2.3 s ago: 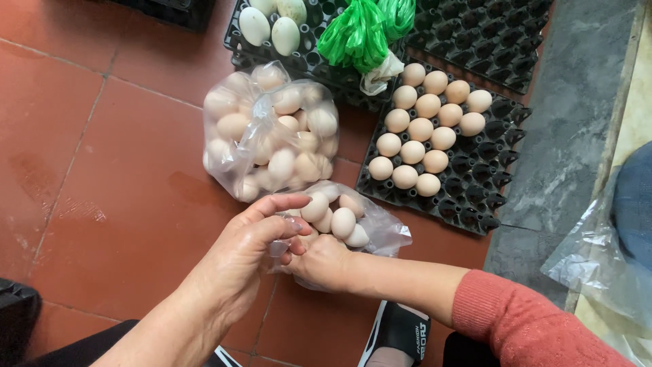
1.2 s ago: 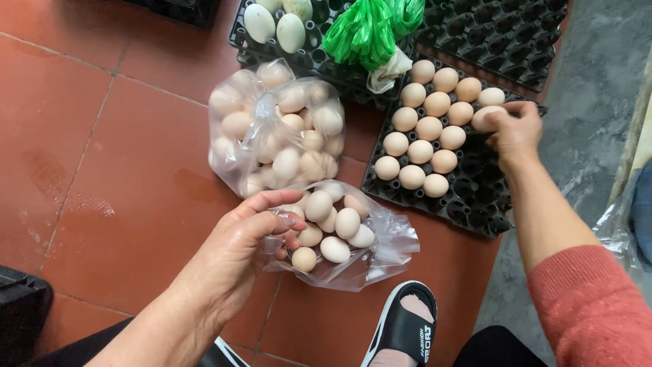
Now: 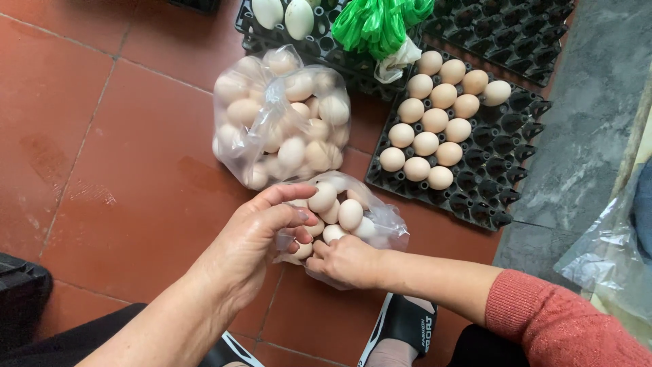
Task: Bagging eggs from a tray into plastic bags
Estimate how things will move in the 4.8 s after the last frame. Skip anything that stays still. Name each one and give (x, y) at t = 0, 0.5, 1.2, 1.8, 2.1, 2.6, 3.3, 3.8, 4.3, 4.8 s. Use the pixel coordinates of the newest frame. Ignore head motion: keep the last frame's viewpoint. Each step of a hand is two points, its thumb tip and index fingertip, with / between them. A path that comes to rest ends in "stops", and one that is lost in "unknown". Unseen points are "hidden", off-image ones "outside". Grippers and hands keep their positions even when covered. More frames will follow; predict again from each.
pale brown egg: (440, 177) (440, 177) (440, 177) (440, 177) (438, 173) (447, 176) (392, 224) (358, 253) stops
pale brown egg: (417, 169) (417, 169) (417, 169) (417, 169) (417, 169) (417, 169) (417, 169) (415, 167) (421, 171) (388, 195)
right hand: (319, 268)/(315, 263) (436, 170)/(433, 167) (414, 275)/(408, 265) (459, 164)/(470, 156) (433, 190)/(442, 164) (457, 185)/(452, 161) (362, 260)/(357, 250) (417, 184)/(418, 158) (426, 182)/(421, 161) (411, 197)/(378, 177)

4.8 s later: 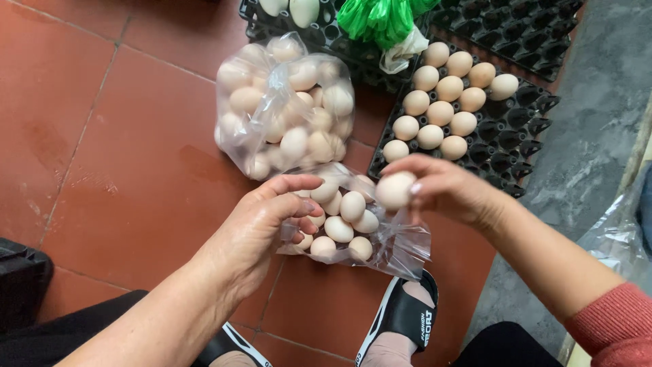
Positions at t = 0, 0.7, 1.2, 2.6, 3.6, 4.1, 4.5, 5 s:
pale brown egg: (396, 190) (324, 228) stops
pale brown egg: (453, 148) (453, 148) (454, 150) (381, 207) stops
pale brown egg: (463, 123) (463, 123) (463, 123) (463, 123) (464, 125) (431, 170) (384, 242) (387, 236)
right hand: (418, 194)/(384, 173) (356, 215)/(339, 200) (464, 154)/(470, 142) (385, 219)/(382, 201) (463, 139)/(469, 114) (432, 189)/(434, 152) (390, 245)/(389, 232) (387, 240)/(384, 223)

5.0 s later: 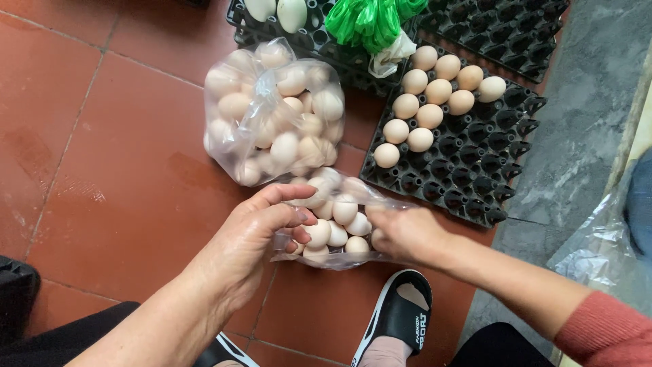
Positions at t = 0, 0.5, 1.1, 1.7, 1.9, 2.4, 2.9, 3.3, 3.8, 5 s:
open clear plastic bag of eggs: (341, 221) (346, 210) (342, 201) (335, 218) (335, 218) (343, 216) (341, 205) (338, 205) (343, 217) (341, 214)
cream white egg: (490, 89) (490, 82) (491, 83) (363, 238) (354, 234) stops
brown egg: (470, 77) (470, 77) (470, 77) (470, 77) (470, 77) (470, 77) (473, 74) (477, 70) (384, 184) (291, 235)
left hand: (299, 214)/(314, 191) (291, 212)/(306, 191) (282, 214)/(295, 195) (286, 214)/(303, 191) (291, 213)/(306, 192) (288, 212)/(305, 191) (281, 213)/(297, 194) (276, 216)/(292, 194) (285, 210)/(301, 185) (283, 211)/(299, 187)
right hand: (381, 240)/(378, 223) (496, 99)/(509, 53) (504, 87)/(498, 67) (368, 252)/(356, 231) (361, 245)/(346, 221) (395, 177)/(391, 171) (471, 77)/(481, 63) (493, 73)/(492, 56) (406, 189)/(376, 164) (441, 108)/(445, 78)

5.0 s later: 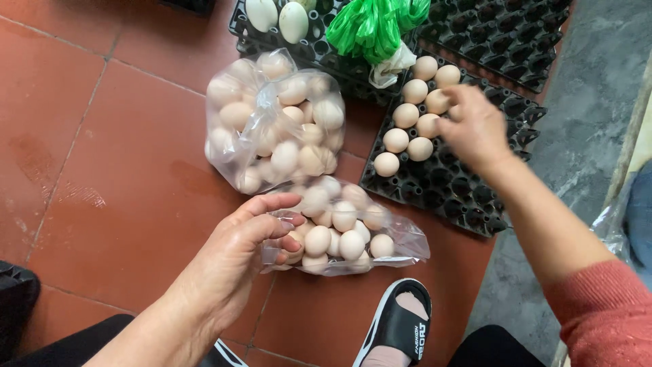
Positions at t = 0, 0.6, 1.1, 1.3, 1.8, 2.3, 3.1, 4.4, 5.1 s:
open clear plastic bag of eggs: (341, 228) (341, 224) (337, 232) (324, 229) (332, 237) (332, 238) (335, 219) (331, 232) (330, 221)
pale brown egg: hidden (464, 109) (357, 223) (331, 240) hidden hidden (281, 187) stops
pale brown egg: (447, 76) (447, 76) (447, 76) (447, 76) (447, 76) (447, 76) (443, 77) (304, 226) (307, 223)
left hand: (283, 225)/(299, 199) (280, 224)/(298, 201) (277, 224)/(296, 197) (283, 224)/(299, 195) (273, 226)/(292, 197) (272, 223)/(291, 198) (263, 223)/(286, 200) (278, 220)/(293, 198) (270, 218)/(291, 195)
right hand: (441, 121)/(445, 91) (459, 117)/(473, 85) (376, 226)/(350, 205) (345, 236)/(323, 224) (294, 218)/(283, 191) (295, 215)/(300, 217) (444, 86)/(443, 55) (318, 241)/(296, 220) (430, 106)/(436, 85)

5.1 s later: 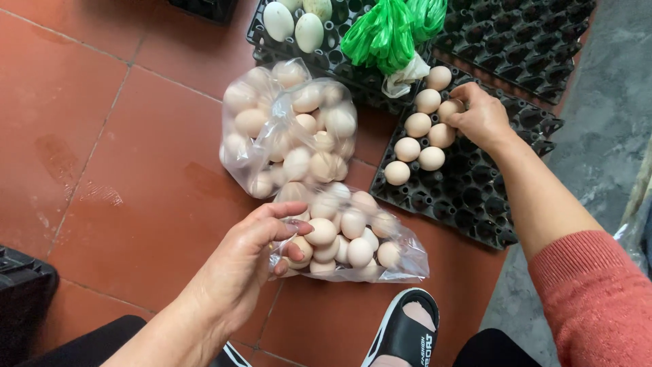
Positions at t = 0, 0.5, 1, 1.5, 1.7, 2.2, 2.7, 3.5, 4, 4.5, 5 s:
open clear plastic bag of eggs: (344, 234) (344, 235) (339, 242) (344, 242) (348, 242) (347, 238) (349, 242) stops
pale brown egg: (450, 111) (455, 114) (360, 246) (350, 237) stops
pale brown egg: (441, 136) (441, 136) (441, 136) (441, 136) (442, 135) (442, 135) (390, 264) (386, 251) stops
pale brown egg: (432, 158) (432, 158) (432, 158) (432, 158) (432, 158) (432, 158) (432, 158) (432, 158) (437, 159) (301, 244) hidden
left hand: (285, 230)/(306, 206) (284, 230)/(306, 205) (290, 228)/(307, 205) (292, 227)/(309, 204) (292, 228)/(309, 204) (289, 226)/(307, 203) (291, 229)/(310, 204) (292, 230)/(311, 207) (291, 228)/(308, 203) (277, 217)/(292, 199) (280, 218)/(298, 201)
right hand: (448, 118)/(455, 97) (460, 118)/(465, 99) (373, 259)/(357, 237) (370, 231)/(359, 213) (420, 161)/(422, 143) (444, 145)/(446, 123) (399, 273)/(390, 250) (425, 180)/(429, 160) (439, 171)/(440, 143) (311, 255)/(286, 223) (286, 251)/(286, 243)

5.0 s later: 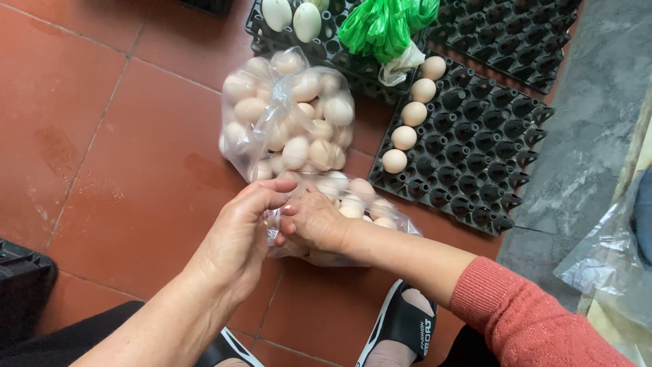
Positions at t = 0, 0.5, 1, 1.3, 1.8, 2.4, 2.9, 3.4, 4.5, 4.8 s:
pale brown egg: (394, 161) (394, 161) (390, 160) (383, 168) (352, 172) (301, 179) stops
pale brown egg: (403, 138) (403, 138) (403, 138) (403, 138) (403, 138) (403, 136) (403, 136) (304, 213) hidden hidden
left hand: (277, 196)/(294, 182) (280, 197)/(295, 182) (280, 195)/(297, 180) (280, 195)/(297, 178) (291, 192)/(297, 177) (288, 192)/(295, 177) stops
right hand: (283, 237)/(283, 229) (358, 180)/(346, 170) (394, 166)/(400, 147) (387, 184)/(396, 154) (305, 208)/(309, 193) (390, 149)/(396, 132) (400, 150)/(410, 129) (305, 230)/(302, 198) (403, 115)/(417, 104) (405, 110)/(417, 96)

